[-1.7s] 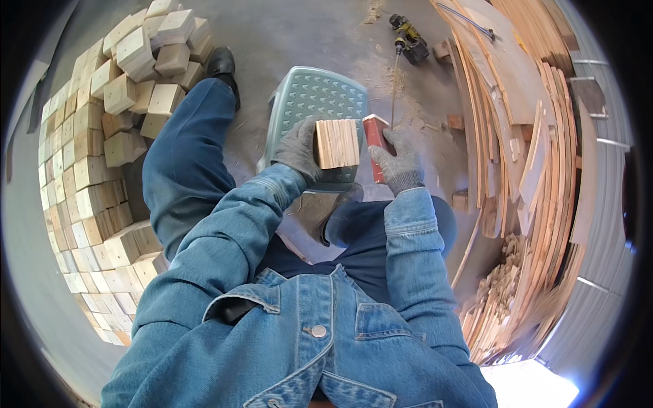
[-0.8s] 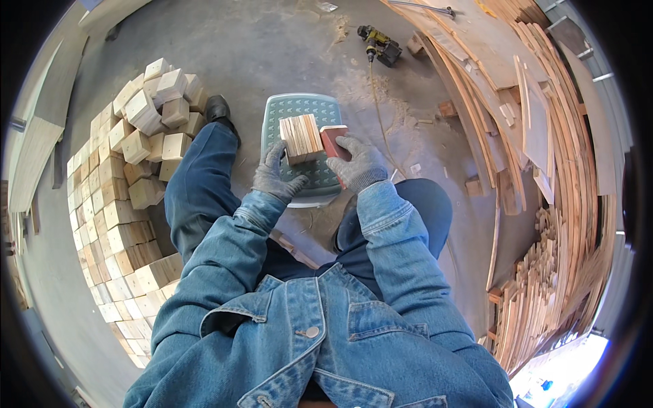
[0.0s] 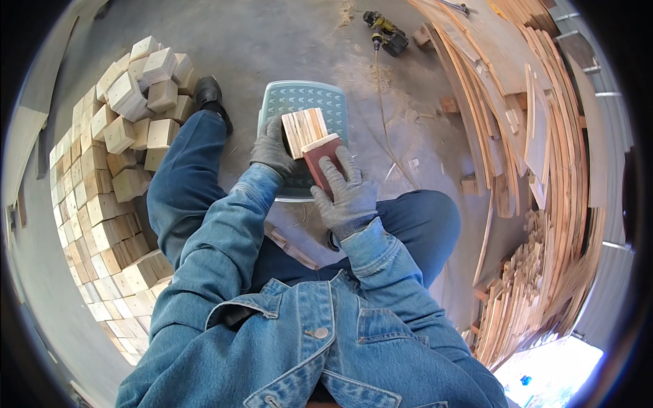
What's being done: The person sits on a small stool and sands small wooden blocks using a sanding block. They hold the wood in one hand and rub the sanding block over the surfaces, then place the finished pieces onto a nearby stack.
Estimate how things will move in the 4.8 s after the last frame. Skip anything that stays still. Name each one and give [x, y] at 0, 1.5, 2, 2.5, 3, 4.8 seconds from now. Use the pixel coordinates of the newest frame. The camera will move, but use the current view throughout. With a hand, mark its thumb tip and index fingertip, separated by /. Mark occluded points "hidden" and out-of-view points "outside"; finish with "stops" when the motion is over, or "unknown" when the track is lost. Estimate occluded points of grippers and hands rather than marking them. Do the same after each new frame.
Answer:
layered wooden block: [304, 131] [316, 145] [315, 146] [322, 142] stops
red sanding block: [326, 165] [331, 138] [328, 118] [348, 169] [333, 104] [341, 111]
left hand: [307, 153]/[280, 114] [321, 162]/[301, 123] [318, 162]/[298, 123] [316, 157]/[300, 123] [318, 165]/[300, 123] [319, 162]/[303, 122]
right hand: [316, 193]/[324, 160] [324, 161]/[334, 131] [323, 137]/[331, 110] [338, 192]/[348, 162] [326, 123]/[337, 96] [332, 129]/[340, 101]

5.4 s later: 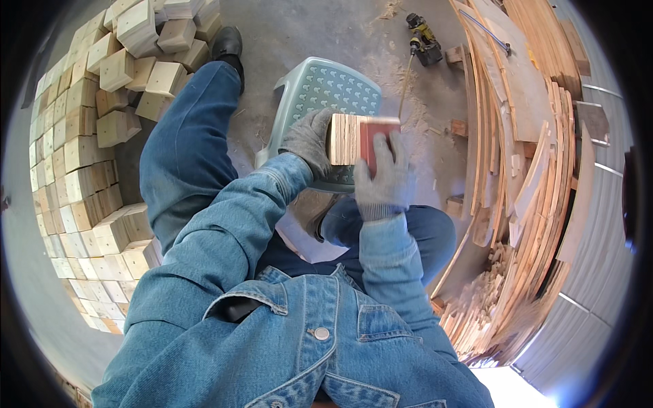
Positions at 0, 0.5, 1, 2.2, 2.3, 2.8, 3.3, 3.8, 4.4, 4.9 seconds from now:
layered wooden block: [346, 139] [348, 135] [345, 138] [343, 138] [340, 136] [339, 140] [355, 130] [338, 148] [349, 124] [340, 136]
red sanding block: [379, 144] [378, 151] [373, 106] [369, 117] [363, 146] [359, 100] [355, 172] [349, 93] [356, 152] [363, 137]
right hand: [360, 161]/[379, 135] [358, 170]/[379, 144] [361, 124]/[378, 99] [354, 137]/[372, 110] [349, 167]/[367, 139] [344, 122]/[362, 96] [339, 193]/[355, 164] [336, 116]/[352, 89] [343, 172]/[358, 143] [347, 158]/[368, 130]

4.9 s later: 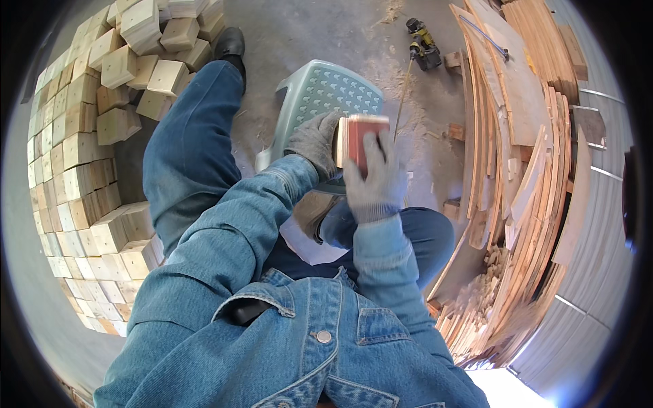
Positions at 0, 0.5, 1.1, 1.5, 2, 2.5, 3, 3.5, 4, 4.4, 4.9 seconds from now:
layered wooden block: [343, 141] [341, 143] [357, 138] [347, 144] [354, 139] [349, 145] [358, 142] [354, 145] [359, 144] stops
red sanding block: [367, 142] [365, 128] [373, 174] [374, 120] [374, 168] [379, 116] [383, 172] [388, 119] [383, 180] [391, 131] [390, 177]
right hand: [351, 163]/[372, 136] [352, 150]/[369, 123] [354, 192]/[375, 165] [363, 140]/[380, 116] [356, 186]/[376, 160] [365, 134]/[383, 110] [363, 190]/[384, 166] [375, 137]/[392, 113] [364, 197]/[385, 174] [378, 149]/[396, 125] [371, 193]/[393, 171]

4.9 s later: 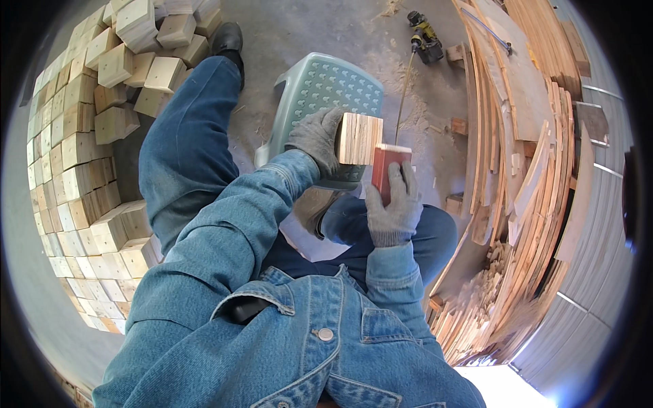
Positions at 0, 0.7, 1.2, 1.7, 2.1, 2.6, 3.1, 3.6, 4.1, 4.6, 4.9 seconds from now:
layered wooden block: [359, 139] [359, 140] [361, 138] [360, 137] [359, 136] [356, 134] [354, 134] [345, 130] [351, 152] [340, 147] [340, 148]
red sanding block: [390, 171] [397, 124] [393, 171] [397, 119] [391, 155] [390, 170] [452, 211] [431, 201] [396, 192] [386, 196] [383, 194]
left hand: [345, 159]/[340, 111] [348, 163]/[341, 112] [348, 161]/[342, 111] [351, 159]/[341, 110] [351, 157]/[341, 107] [346, 154]/[339, 103] [343, 165]/[333, 102] [337, 148]/[328, 108] [335, 180]/[340, 124] [334, 169]/[327, 121] [338, 175]/[334, 130]
right hand: [370, 188]/[394, 164] [380, 143]/[401, 118] [376, 189]/[395, 166] [383, 138]/[402, 115] [378, 167]/[396, 149] [386, 173]/[402, 158] [469, 223]/[455, 192] [446, 209]/[435, 183] [402, 194]/[401, 176] [388, 199]/[391, 178] [386, 198]/[391, 179]

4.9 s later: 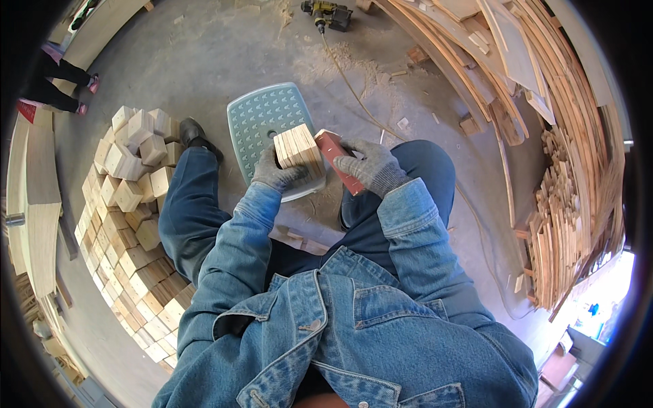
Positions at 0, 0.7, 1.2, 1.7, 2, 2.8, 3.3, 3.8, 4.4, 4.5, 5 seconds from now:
layered wooden block: [297, 151] [285, 147] [283, 145] [286, 154] [285, 136] [282, 155] [288, 155] [295, 142] [291, 148] stops
red sanding block: [341, 161] [342, 158] [301, 168] [266, 118] [288, 158] [276, 140] [280, 139] [303, 155] [279, 105] [286, 113] [298, 138]
left hand: [306, 172]/[287, 142] [255, 138]/[270, 131] [283, 153]/[267, 136] [304, 165]/[269, 137] stops
right hand: [337, 162]/[345, 145] [337, 161]/[350, 139] [307, 190]/[305, 158] [268, 139]/[265, 108] [291, 183]/[285, 148] [280, 163]/[272, 130] [286, 158]/[276, 128] [304, 177]/[299, 143] [281, 122]/[279, 95] [287, 132]/[286, 103] [299, 158]/[296, 125]

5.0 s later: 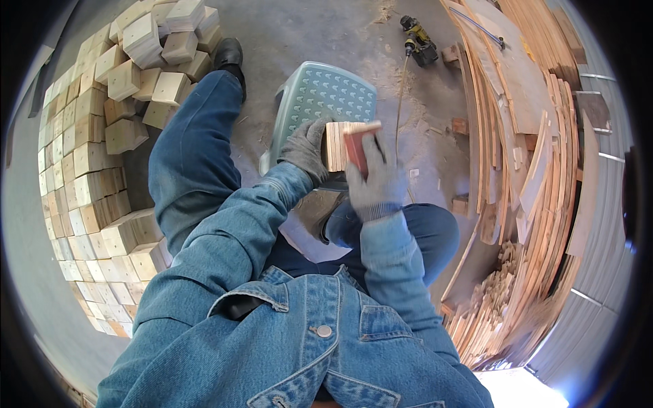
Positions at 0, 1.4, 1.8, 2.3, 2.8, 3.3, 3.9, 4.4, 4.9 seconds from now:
layered wooden block: [337, 146] [344, 143] [349, 146] [348, 145] [345, 144] [346, 137] [342, 145] [351, 137] [353, 146]
red sanding block: [362, 148] [373, 152] [377, 153] [376, 163] [372, 119] [360, 167] [360, 106] [350, 176] [378, 111]
right hand: [351, 166]/[369, 135] [367, 150]/[386, 127] [371, 150]/[380, 129] [371, 160]/[383, 141] [362, 131]/[379, 107] [348, 184]/[367, 154] [351, 121]/[367, 96] [340, 201]/[354, 168] [369, 117]/[386, 97]

